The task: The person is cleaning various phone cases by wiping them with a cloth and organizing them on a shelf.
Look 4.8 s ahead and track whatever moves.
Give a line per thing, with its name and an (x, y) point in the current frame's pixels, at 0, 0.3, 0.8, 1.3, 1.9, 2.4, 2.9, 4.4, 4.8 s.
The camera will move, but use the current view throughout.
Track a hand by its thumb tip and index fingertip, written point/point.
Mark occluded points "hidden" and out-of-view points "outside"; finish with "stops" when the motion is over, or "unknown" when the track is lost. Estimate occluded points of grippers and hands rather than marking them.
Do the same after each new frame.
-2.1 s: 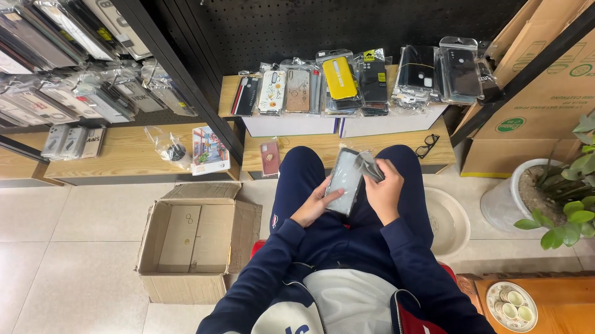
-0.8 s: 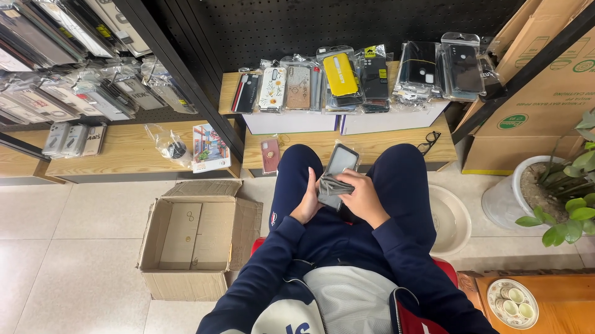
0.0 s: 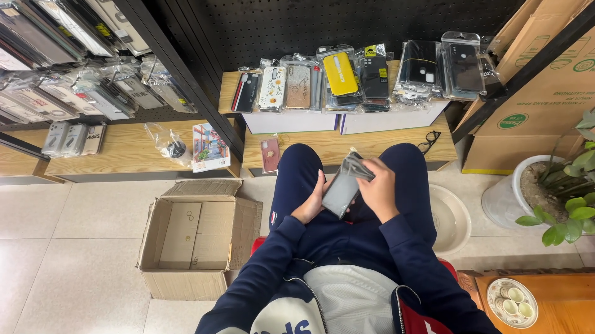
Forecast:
black phone case in plastic sleeve: (344, 188) (338, 174) (337, 175) (335, 173) (329, 168) (338, 173) (343, 187) (337, 174) (332, 169)
gray cleaning cloth: (358, 167) (338, 184) (342, 182) (342, 180) (346, 179) (358, 169) (359, 166) (343, 175) (340, 179)
left hand: (327, 166)/(349, 172) (314, 163)/(337, 165) (316, 163)/(337, 164) (315, 162)/(336, 161) (311, 160)/(327, 156) (319, 166)/(336, 162) (333, 168)/(352, 173) (324, 164)/(334, 166) (325, 164)/(332, 161)
right hand: (357, 172)/(355, 164) (340, 185)/(334, 180) (341, 187)/(335, 177) (340, 186)/(336, 175) (345, 183)/(343, 176) (355, 175)/(357, 164) (355, 174)/(358, 165) (339, 184)/(338, 172) (339, 185)/(335, 176)

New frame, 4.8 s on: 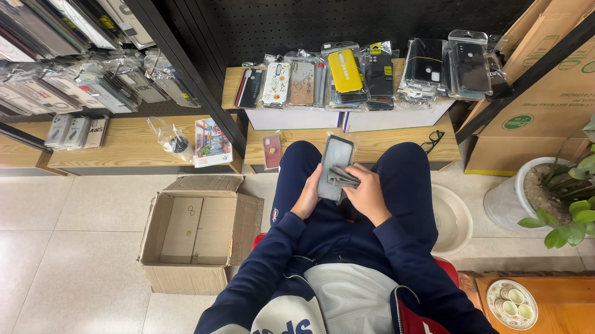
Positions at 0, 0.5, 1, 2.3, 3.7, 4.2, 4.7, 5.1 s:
black phone case in plastic sleeve: (335, 167) (325, 161) (339, 172) (334, 170) (339, 183) (343, 185) (334, 176) (319, 163)
gray cleaning cloth: (342, 177) (357, 166) (368, 162) (365, 162) (348, 168) (364, 162) (343, 175) (330, 186)
left hand: (328, 162)/(335, 159) (326, 167)/(315, 151) (336, 179)/(330, 161) (336, 172)/(332, 159) (330, 165)/(342, 166) (327, 167)/(354, 172) (324, 160)/(332, 160) (311, 161)/(314, 155)
right hand: (341, 183)/(338, 174) (353, 172)/(354, 166) (361, 167)/(363, 162) (359, 165)/(361, 161) (348, 174)/(350, 167) (363, 166)/(363, 160) (347, 181)/(345, 172) (330, 189)/(328, 184)

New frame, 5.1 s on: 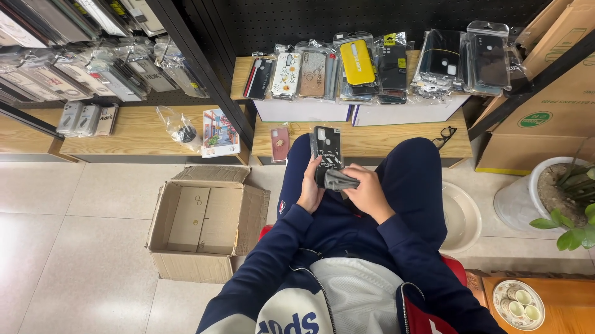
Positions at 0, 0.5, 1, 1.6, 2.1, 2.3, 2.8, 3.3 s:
black phone case in plastic sleeve: (328, 156) (326, 157) (329, 157) (352, 173) (312, 142) (274, 142) (273, 184) (279, 144)
gray cleaning cloth: (339, 180) (352, 172) (354, 172) (373, 157) (378, 155) (366, 156) (355, 158) (357, 162)
left hand: (321, 154)/(323, 148) (317, 155)/(321, 150) (319, 157)/(323, 153) (356, 182)/(358, 158) (316, 149)/(304, 132) (267, 137)/(267, 133) (268, 179)/(266, 181) (278, 146)/(263, 144)
right hand: (339, 182)/(337, 178) (349, 176)/(350, 172) (349, 176)/(352, 169) (368, 162)/(371, 157) (370, 156)/(374, 153) (361, 154)/(364, 154) (353, 156)/(353, 155) (355, 160)/(354, 162)

